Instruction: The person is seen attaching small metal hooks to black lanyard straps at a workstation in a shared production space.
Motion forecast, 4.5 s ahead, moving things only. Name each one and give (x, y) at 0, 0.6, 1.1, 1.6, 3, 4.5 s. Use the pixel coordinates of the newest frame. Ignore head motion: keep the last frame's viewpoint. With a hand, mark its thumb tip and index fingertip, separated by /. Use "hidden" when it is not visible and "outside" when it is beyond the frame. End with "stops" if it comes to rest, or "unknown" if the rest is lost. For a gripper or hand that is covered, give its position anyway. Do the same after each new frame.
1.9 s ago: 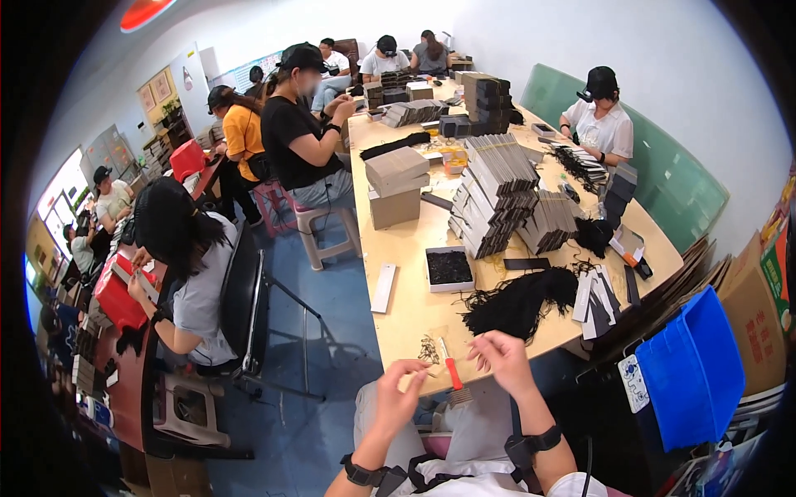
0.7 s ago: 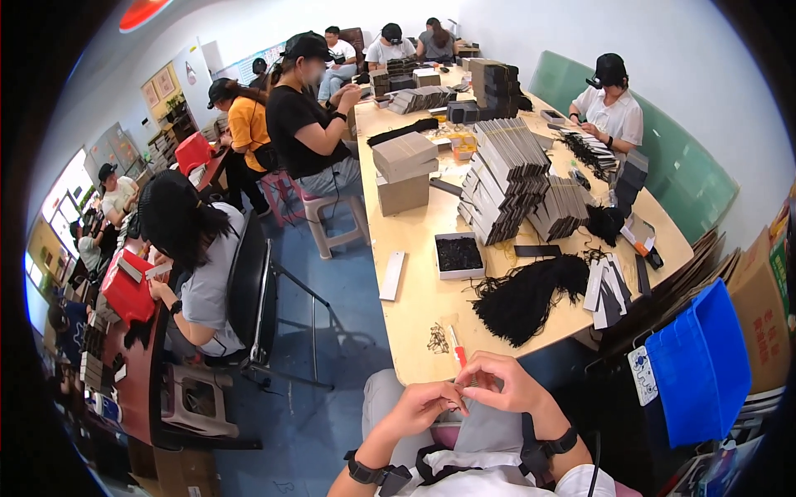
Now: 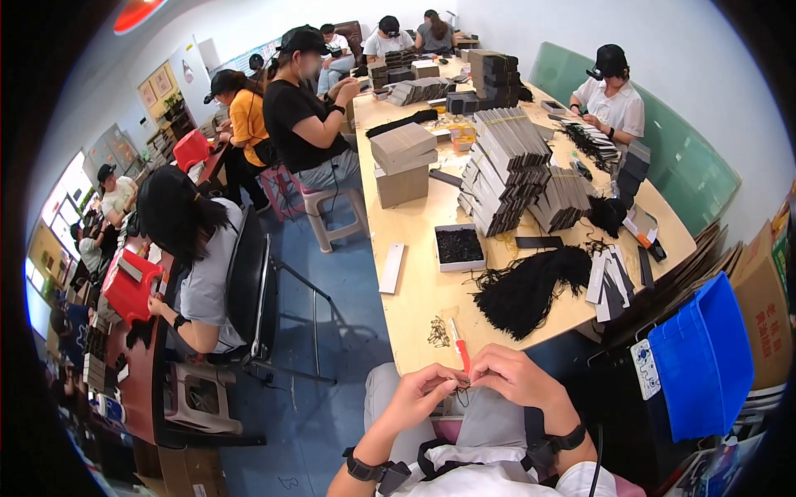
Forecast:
black lanyard cord: (463, 393) (465, 412) (466, 415) (470, 410) (463, 386) (450, 378)
left hand: (454, 385)/(458, 383) (465, 404)/(470, 404) (470, 412)/(474, 413) (475, 408)/(478, 407) (471, 394)/(470, 391) (458, 379)/(457, 374)
right hand: (475, 383)/(478, 376) (472, 397)/(470, 389) (474, 405)/(472, 399) (477, 404)/(475, 397) (477, 388)/(476, 383) (468, 381)/(466, 375)

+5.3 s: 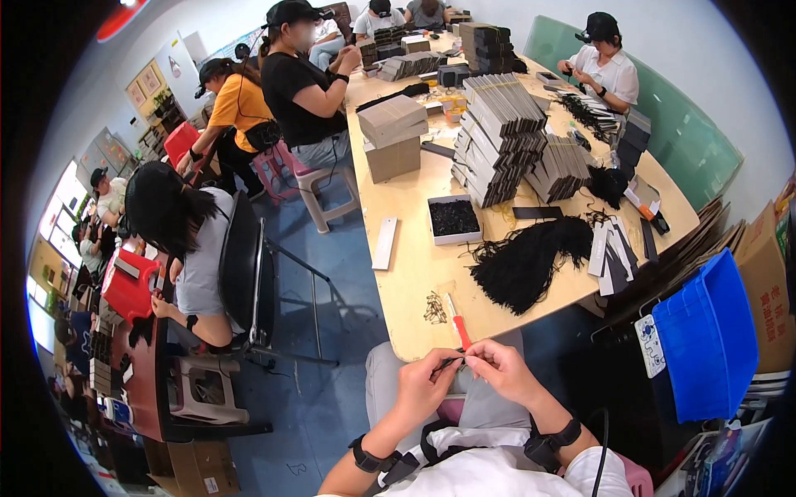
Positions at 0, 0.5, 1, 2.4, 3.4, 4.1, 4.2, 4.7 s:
black lanyard cord: (453, 360) (453, 368) (459, 368) (462, 376) (463, 377) (464, 377) (477, 378) (473, 381)
left hand: (457, 362)/(455, 357) (462, 369)/(463, 366) (464, 370)/(466, 365) (469, 382)/(471, 379) (463, 383)/(463, 381) stops
right hand: (469, 361)/(465, 359) (472, 367)/(474, 363) (478, 369)/(476, 363) (478, 374)/(480, 370) (482, 380)/(482, 368) (475, 385)/(473, 371) (471, 385)/(468, 371) (484, 387)/(486, 377)

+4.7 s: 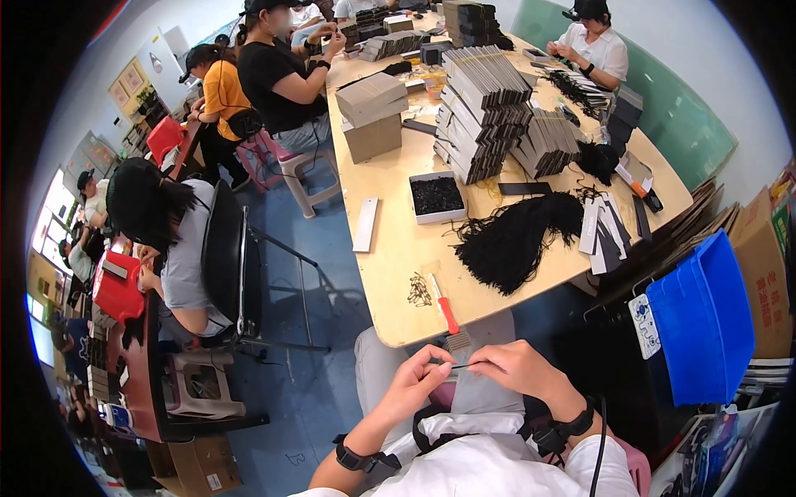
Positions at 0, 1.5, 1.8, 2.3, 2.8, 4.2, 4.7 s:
black lanyard cord: (461, 365) (454, 374) (456, 378) (481, 375) (483, 373) (480, 365) (479, 358)
left hand: (447, 365)/(452, 361) (401, 369)/(414, 354) (418, 370)/(418, 364) (475, 379)/(479, 371) (476, 377)/(475, 374) (477, 371)/(473, 362) (467, 362)/(469, 359)
right hand: (473, 371)/(475, 361) (489, 373)/(490, 367) (487, 381)/(490, 374) (488, 379)/(493, 365) (486, 379)/(489, 366) (488, 366)/(485, 359) (487, 360)/(484, 354)

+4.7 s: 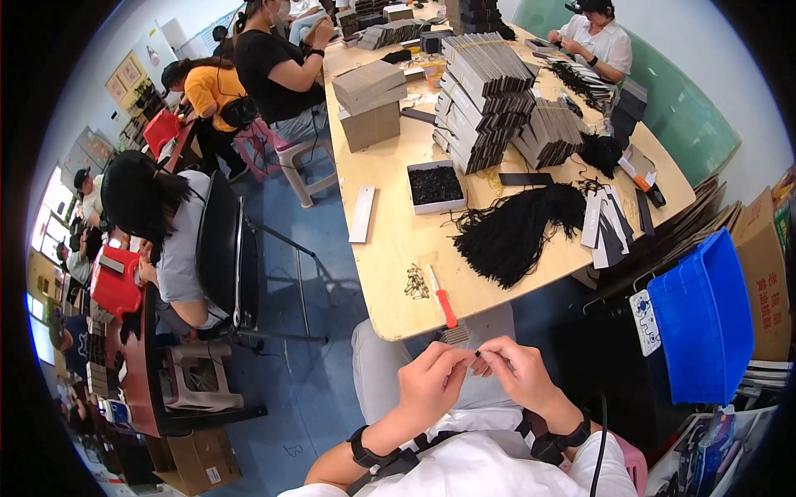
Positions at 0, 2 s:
left hand: (464, 358)/(467, 355) (422, 363)/(423, 356)
right hand: (485, 356)/(482, 350) (505, 346)/(506, 341)

